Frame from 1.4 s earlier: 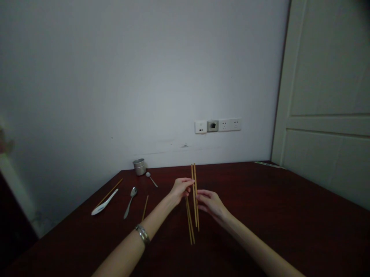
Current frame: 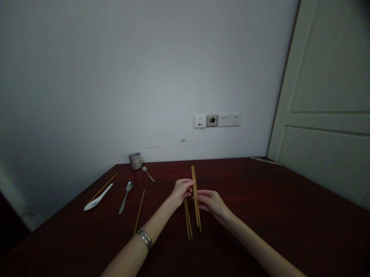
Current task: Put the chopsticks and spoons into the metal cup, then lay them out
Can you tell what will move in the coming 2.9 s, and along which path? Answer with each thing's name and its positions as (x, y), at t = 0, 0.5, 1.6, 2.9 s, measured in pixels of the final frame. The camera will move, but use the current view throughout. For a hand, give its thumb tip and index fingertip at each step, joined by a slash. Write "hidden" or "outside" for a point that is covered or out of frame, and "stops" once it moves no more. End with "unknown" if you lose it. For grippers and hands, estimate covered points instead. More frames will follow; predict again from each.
wooden chopstick: (195, 196) (195, 198) (194, 198) (193, 215)
wooden chopstick: (197, 199) (197, 202) (197, 200) (196, 216)
left hand: (196, 182)/(195, 183) (196, 183)/(196, 185) (194, 183)/(194, 184) (180, 185)/(180, 191)
right hand: (195, 197)/(194, 194) (195, 199)/(194, 197) (197, 198)/(196, 194) (196, 212)/(195, 210)

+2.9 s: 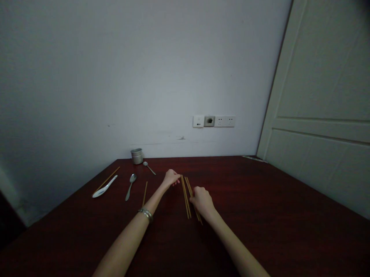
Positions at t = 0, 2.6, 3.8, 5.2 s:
wooden chopstick: (108, 179) (101, 170) (190, 167) (196, 171)
wooden chopstick: (145, 195) (148, 207) (198, 167) (198, 172)
left hand: (180, 177)/(180, 181) (109, 167)/(106, 167) (193, 159)/(192, 159) (196, 162)/(195, 161)
right hand: (194, 198)/(194, 196) (146, 193)/(149, 199) (197, 158)/(197, 160) (196, 162)/(195, 163)

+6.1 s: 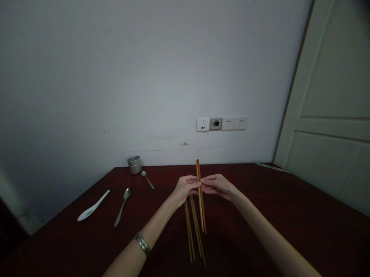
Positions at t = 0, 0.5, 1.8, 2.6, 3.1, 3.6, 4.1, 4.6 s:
wooden chopstick: (200, 195) (201, 197) (204, 226) stops
wooden chopstick: (202, 196) (204, 198) (207, 228) (208, 230) stops
left hand: (202, 183)/(201, 181) (203, 185)/(200, 183) (183, 182)/(181, 186) (186, 190)/(182, 193) (188, 206)/(183, 206) (186, 198)/(182, 201) (186, 201)/(181, 204) (186, 201)/(181, 203)
right hand: (201, 180)/(200, 182) (201, 197)/(203, 200) (204, 224)/(208, 222) (203, 223)/(209, 220) (201, 203)/(205, 204) (200, 202)/(200, 202) (189, 209)/(190, 214) (187, 210)/(186, 207)

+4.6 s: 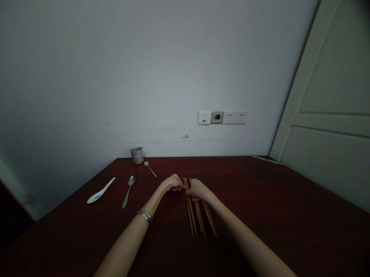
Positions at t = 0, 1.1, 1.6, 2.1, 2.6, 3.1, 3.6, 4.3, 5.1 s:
wooden chopstick: (207, 212) (207, 212) (207, 212) (207, 212) (205, 207) (203, 203) (192, 207) stops
wooden chopstick: (191, 206) (211, 207) (212, 209) (212, 209) (212, 209) (212, 209) (212, 209) (210, 207) (208, 207)
left hand: (187, 188)/(183, 190) (189, 188)/(182, 189) (191, 176)/(190, 178) (191, 174)/(189, 177) (187, 171)/(185, 174) (185, 184)/(183, 187) (184, 184)/(181, 189) (191, 189)/(184, 192) (191, 190)/(185, 192)
right hand: (189, 195)/(187, 193) (206, 195)/(209, 199) (206, 191)/(207, 193) (203, 195)/(203, 197) (202, 195)/(202, 195) (198, 192)/(200, 191) (189, 194)/(189, 196) (205, 192)/(206, 192) (201, 197)/(202, 195)

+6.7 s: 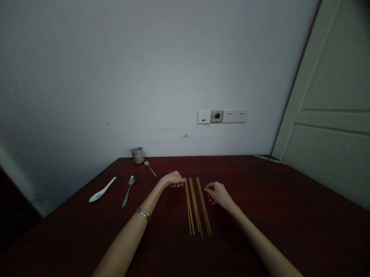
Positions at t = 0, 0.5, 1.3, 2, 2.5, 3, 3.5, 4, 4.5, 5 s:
round-bowled metal spoon: (150, 168) (150, 168) (151, 171) (151, 171) (166, 161) (198, 172) (203, 162) (203, 174) (207, 174) (209, 185)
left hand: (187, 182)/(182, 187) (154, 154)/(153, 159) (151, 168)/(149, 171) (152, 167)/(150, 166) (166, 156)/(165, 159) (199, 163)/(195, 171) (204, 167)/(208, 159) (208, 172)/(209, 177) (212, 167)/(212, 171) (188, 161)/(191, 167)
right hand: (205, 189)/(204, 191) (206, 183)/(204, 184) (208, 186)/(206, 187) (207, 186)/(205, 188) (207, 183)/(204, 185) (198, 181)/(197, 181) (208, 168)/(208, 172) (208, 165)/(207, 169) (206, 157)/(208, 154) (206, 170)/(206, 165)

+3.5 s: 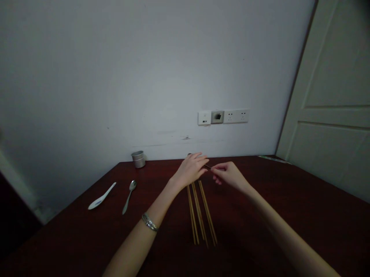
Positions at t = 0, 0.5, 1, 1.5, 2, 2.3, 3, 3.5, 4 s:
round-bowled metal spoon: (206, 165) (206, 178) (210, 178) (213, 189) (211, 200) stops
left hand: (207, 170)/(211, 162) (211, 176)/(213, 180) (215, 171)/(216, 175) (190, 164)/(193, 170) (191, 187)/(186, 191) (191, 188)/(186, 192) (192, 190)/(186, 193) (190, 190)/(187, 193) (192, 190)/(189, 192)
right hand: (211, 171)/(211, 175) (211, 168)/(210, 172) (209, 159)/(210, 156) (209, 173)/(209, 168) (203, 184)/(204, 178) (205, 186)/(206, 184) (204, 186)/(204, 184) (203, 188)/(203, 182) (201, 191)/(201, 186)

